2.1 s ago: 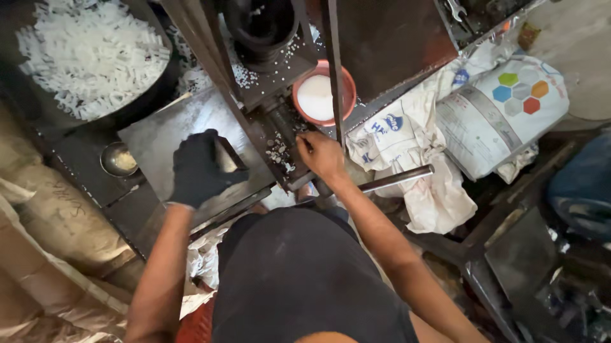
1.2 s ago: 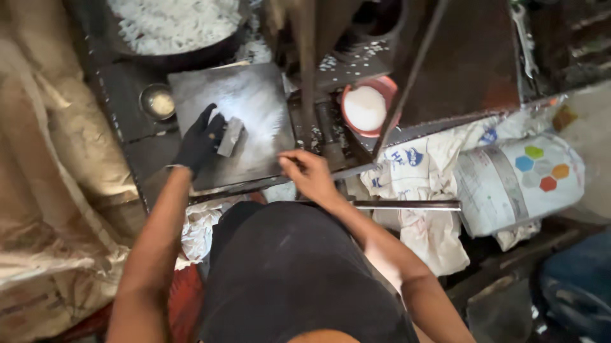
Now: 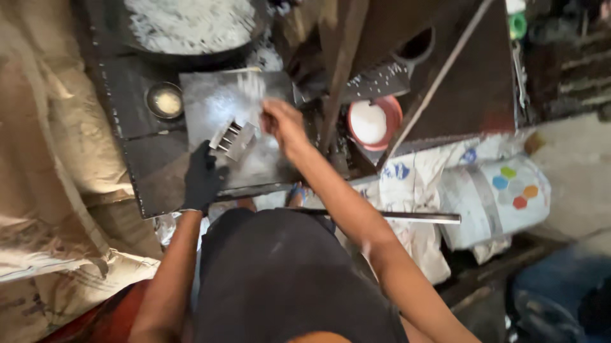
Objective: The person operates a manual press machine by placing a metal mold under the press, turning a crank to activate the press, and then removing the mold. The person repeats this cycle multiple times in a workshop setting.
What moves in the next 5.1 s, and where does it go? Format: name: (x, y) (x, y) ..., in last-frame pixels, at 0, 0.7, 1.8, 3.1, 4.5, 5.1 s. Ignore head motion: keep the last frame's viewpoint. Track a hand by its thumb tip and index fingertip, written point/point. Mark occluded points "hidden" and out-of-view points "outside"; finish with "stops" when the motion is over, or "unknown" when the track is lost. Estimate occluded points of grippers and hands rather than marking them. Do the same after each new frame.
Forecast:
steel mold block with pins: (232, 141) (234, 141) (233, 149) (256, 124) (302, 107) (316, 103)
long steel crank handle: (355, 214) (355, 214) (355, 214) (355, 214) (355, 214) (330, 220)
left hand: (226, 171)/(207, 146) (240, 154)/(220, 141) (294, 138)/(286, 128) (262, 147)/(247, 120) (297, 113)/(298, 108) (257, 185)/(258, 183)
right hand: (268, 106)/(266, 104) (244, 127)/(231, 118) (343, 166)/(345, 165) (346, 160)/(348, 155) (347, 157)/(349, 154) (344, 203)/(343, 203)

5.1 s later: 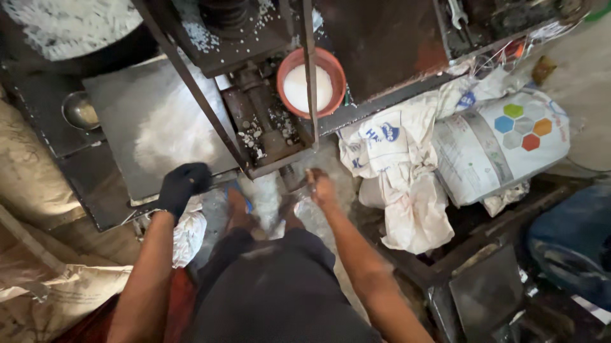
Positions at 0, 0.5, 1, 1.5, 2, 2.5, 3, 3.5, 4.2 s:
long steel crank handle: (294, 195) (302, 193) (297, 195) (299, 183) (297, 190) stops
left hand: (200, 173)/(205, 170) (232, 228)/(229, 223) (242, 227)/(232, 230) (243, 154)/(234, 136) (245, 123)/(253, 126) (243, 120)/(253, 126) (244, 122)/(252, 125) (245, 122)/(253, 125) (242, 130)/(247, 128)
right hand: (308, 174)/(309, 174) (407, 163)/(385, 153) (411, 127)/(391, 143) (403, 118)/(389, 122) outside outside outside outside outside

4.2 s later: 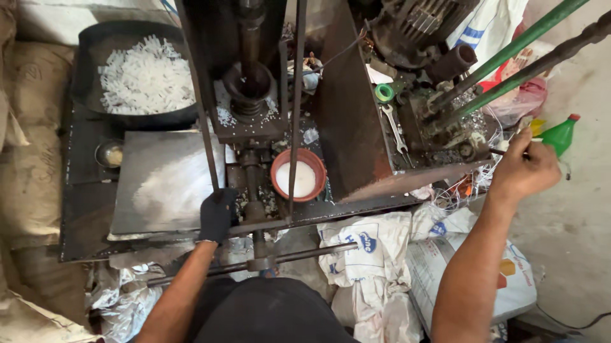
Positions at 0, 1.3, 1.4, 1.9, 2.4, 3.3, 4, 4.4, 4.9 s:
black-handled control lever: (516, 155) hidden hidden (517, 135) stops
handful of white plastic pellets: hidden (305, 176) (301, 177) (304, 179) (328, 153) hidden (250, 93) stops
right hand: (526, 138)/(521, 151) (300, 168)/(302, 165) (295, 174)/(298, 172) (307, 163)/(304, 170) (333, 133)/(331, 145) (307, 36)/(295, 47) (352, 102)/(339, 121) (317, 173)/(312, 163) (297, 195)/(300, 173)

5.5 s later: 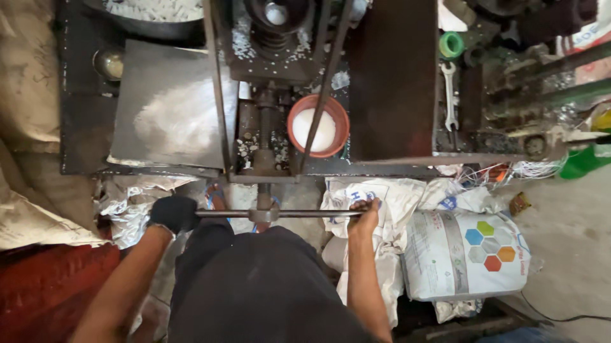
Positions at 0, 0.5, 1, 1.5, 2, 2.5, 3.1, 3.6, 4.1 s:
steel mold block with pins: (248, 91) (248, 91) (248, 91) (248, 91) hidden hidden (155, 99) (161, 107) (161, 106)
steel mold cover plate: hidden hidden hidden hidden hidden hidden (168, 107) (173, 121) (188, 124)
left hand: (199, 219)/(191, 215) (208, 211)/(201, 208) (211, 212)/(214, 209) (157, 145)/(166, 146) (239, 99)/(227, 84) (235, 94)/(229, 74) (151, 115)/(135, 97) (132, 160)/(137, 153) (187, 134)/(186, 123)
right hand: (379, 200)/(369, 203) (395, 200)/(382, 206) (151, 232)/(154, 231) (158, 194)/(164, 196) (288, 91)/(288, 91) (277, 99)/(275, 100) (168, 148)/(173, 137) (158, 138)/(190, 108) (181, 152)/(189, 141)

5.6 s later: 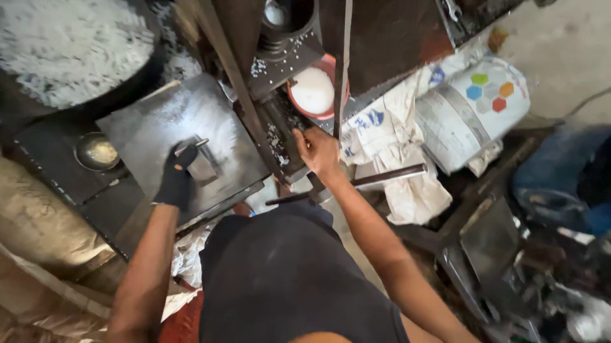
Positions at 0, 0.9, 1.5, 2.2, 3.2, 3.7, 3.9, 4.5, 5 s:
steel mold block with pins: (198, 160) (223, 154) (191, 167) (187, 166) (182, 158) stops
steel mold cover plate: (227, 91) hidden hidden hidden hidden hidden (237, 90) (221, 151) (215, 159)
left hand: (196, 153)/(194, 141) (232, 169)/(224, 132) (171, 151)/(167, 146) (154, 165)/(158, 156) (193, 167)/(173, 164) (250, 157)/(234, 146) (244, 97)/(232, 80) (226, 163)/(212, 154) (179, 178)/(167, 167)
right hand: (296, 132)/(306, 144) (294, 132)/(299, 133) (209, 170)/(210, 169) (232, 171)/(229, 173) (184, 145)/(170, 144) (291, 141)/(293, 138) (296, 134)/(298, 130) (269, 169)/(265, 165) (208, 170)/(218, 140)

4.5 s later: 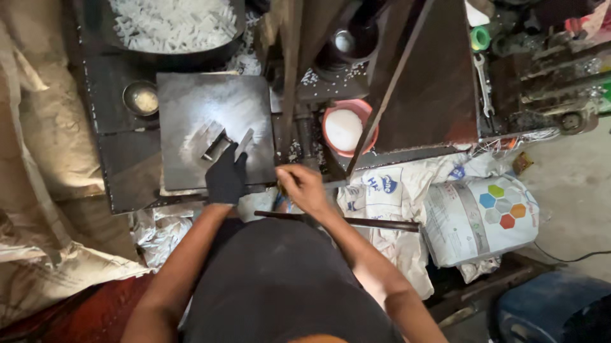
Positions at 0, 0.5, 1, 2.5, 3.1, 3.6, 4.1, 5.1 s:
steel mold block with pins: (210, 142) (211, 138) (225, 133) (281, 101) stops
steel mold cover plate: (244, 143) (234, 150) (232, 139) hidden hidden hidden hidden hidden
long steel crank handle: (320, 219) (320, 219) (320, 219) (320, 219) (303, 215) (310, 222) (317, 223) (335, 219)
left hand: (244, 155)/(235, 143) (197, 151)/(191, 138) (229, 153)/(212, 131) (282, 107)/(280, 101) (231, 184)/(233, 183) (236, 238)/(235, 233) (250, 246)/(244, 242) (306, 147)/(307, 150)
right hand: (281, 174)/(279, 170) (224, 156)/(243, 135) (285, 172)/(282, 167) (320, 149)/(323, 145) (319, 199)/(318, 200) (413, 218)/(396, 205) (416, 193)/(398, 202) outside

